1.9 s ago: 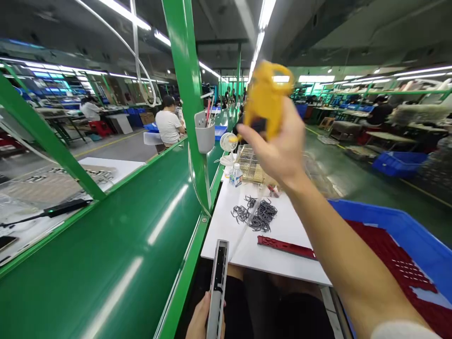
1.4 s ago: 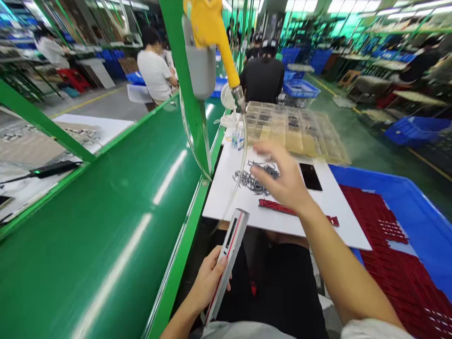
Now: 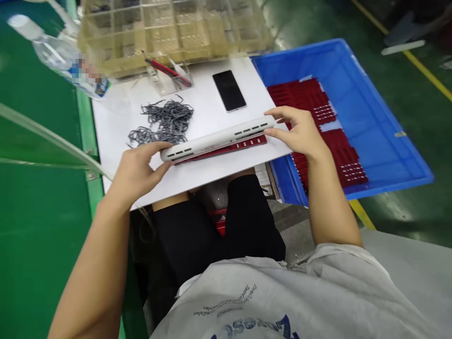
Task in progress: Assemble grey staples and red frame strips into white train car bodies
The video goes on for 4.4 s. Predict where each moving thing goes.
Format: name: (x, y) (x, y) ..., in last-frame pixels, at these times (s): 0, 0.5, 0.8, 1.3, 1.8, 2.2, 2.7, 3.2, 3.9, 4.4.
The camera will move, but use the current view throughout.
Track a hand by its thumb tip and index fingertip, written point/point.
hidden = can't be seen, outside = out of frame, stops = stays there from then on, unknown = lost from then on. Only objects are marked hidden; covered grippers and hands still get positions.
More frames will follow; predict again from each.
white train car body: (219, 139) (220, 144) (221, 145) (221, 199) (185, 238) (165, 248) (185, 254) (175, 280) (161, 250) (161, 247)
grey U-shaped staple: hidden hidden hidden hidden hidden hidden hidden hidden (175, 144) (181, 137)
left hand: (173, 160)/(172, 146) (176, 155)/(176, 145) (178, 157)/(178, 148) (167, 249)/(171, 206) (127, 301)/(124, 264) (129, 300)/(111, 272) (142, 315)/(141, 271) (164, 332)/(173, 266) (169, 272)/(172, 258) (159, 256)/(176, 250)
right hand: (261, 133)/(262, 117) (266, 138)/(263, 126) (265, 139)/(261, 129) (275, 162)/(263, 163) (235, 212)/(229, 190) (213, 227)/(205, 199) (193, 256)/(198, 232) (175, 285)/(185, 247) (174, 142)/(183, 142) (179, 140)/(185, 141)

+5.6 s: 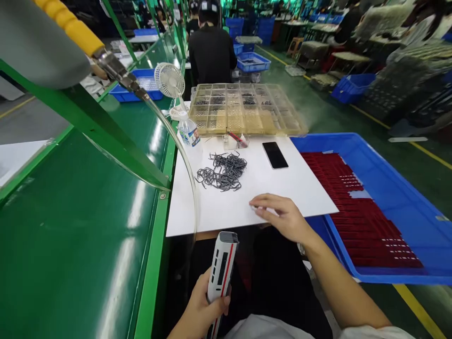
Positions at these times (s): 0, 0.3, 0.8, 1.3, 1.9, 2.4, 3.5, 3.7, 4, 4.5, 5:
white train car body: (219, 282) (226, 280) (227, 285) (238, 294) (253, 298) (266, 309) (283, 325) stops
grey U-shaped staple: (253, 207) (234, 250) hidden hidden (274, 274) hidden hidden hidden hidden (308, 307) (307, 306)
left hand: (229, 296)/(227, 282) (231, 309)/(230, 282) (232, 313)/(233, 298) (236, 325)/(236, 316) (245, 330)/(239, 323) (252, 338)/(249, 336) outside outside outside outside outside
right hand: (253, 209)/(247, 205) (238, 255)/(224, 249) (241, 265)/(227, 252) (256, 276)/(246, 270) (281, 289)/(270, 275) (292, 301)/(285, 282) (314, 311)/(304, 286) (314, 313)/(302, 288) (318, 322)/(306, 305) (317, 328)/(313, 310) (320, 332)/(310, 299)

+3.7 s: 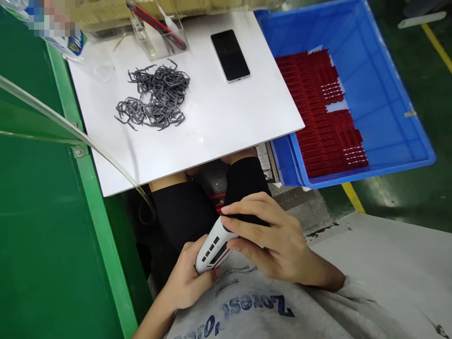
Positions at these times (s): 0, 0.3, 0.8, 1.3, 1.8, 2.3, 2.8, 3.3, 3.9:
grey U-shaped staple: hidden hidden (234, 232) (225, 236) (227, 240) (234, 237) (239, 234) (239, 232) (229, 233)
right hand: (233, 239)/(218, 222) (238, 244)/(227, 233) (242, 245)/(233, 236) (239, 252)/(221, 233) (247, 253)/(223, 232) (238, 252)/(226, 239) (244, 247)/(234, 234) (243, 244)/(232, 232) (251, 250)/(230, 241)

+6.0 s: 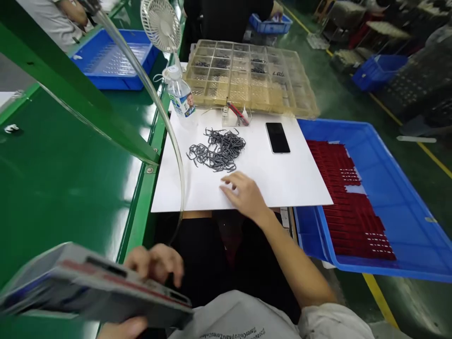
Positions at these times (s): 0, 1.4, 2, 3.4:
white train car body: (106, 290) (191, 265) (198, 264) (221, 275)
grey U-shaped staple: hidden (251, 177) (204, 244) (235, 261)
left hand: (138, 319)/(146, 273) (197, 265)/(199, 256) (207, 278)/(213, 267) (220, 291)/(217, 291)
right hand: (220, 189)/(219, 185) (253, 177)/(247, 177) (215, 248)/(195, 243) (240, 280)/(231, 253)

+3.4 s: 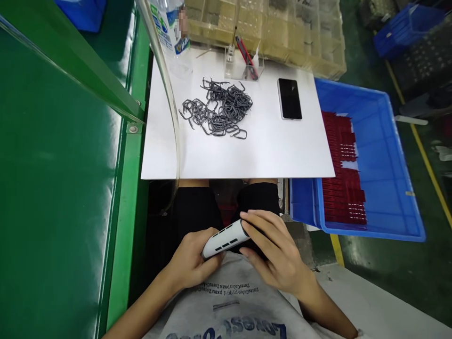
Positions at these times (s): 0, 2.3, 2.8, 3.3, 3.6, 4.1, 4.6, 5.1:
right hand: (246, 245)/(241, 221) (324, 215)/(326, 212) (320, 214)/(323, 211) (359, 175)/(343, 171) (292, 109)/(276, 105) (225, 143)/(217, 93) (223, 121)/(219, 90) (223, 128)/(221, 90)

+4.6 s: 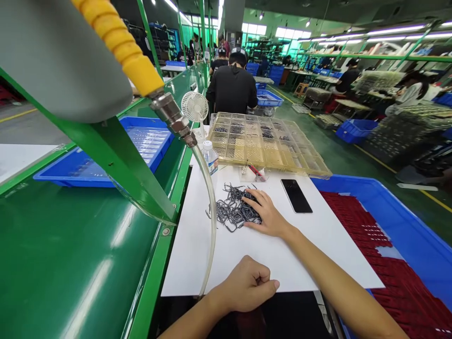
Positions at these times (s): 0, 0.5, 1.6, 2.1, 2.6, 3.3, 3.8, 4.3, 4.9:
right hand: (244, 223)/(240, 199) (244, 230)/(241, 199) (250, 216)/(250, 202) (252, 210)/(255, 200) (253, 206)/(260, 204) (257, 204)/(258, 194) (256, 202)/(259, 184) (259, 203)/(261, 190) (258, 208)/(252, 206)

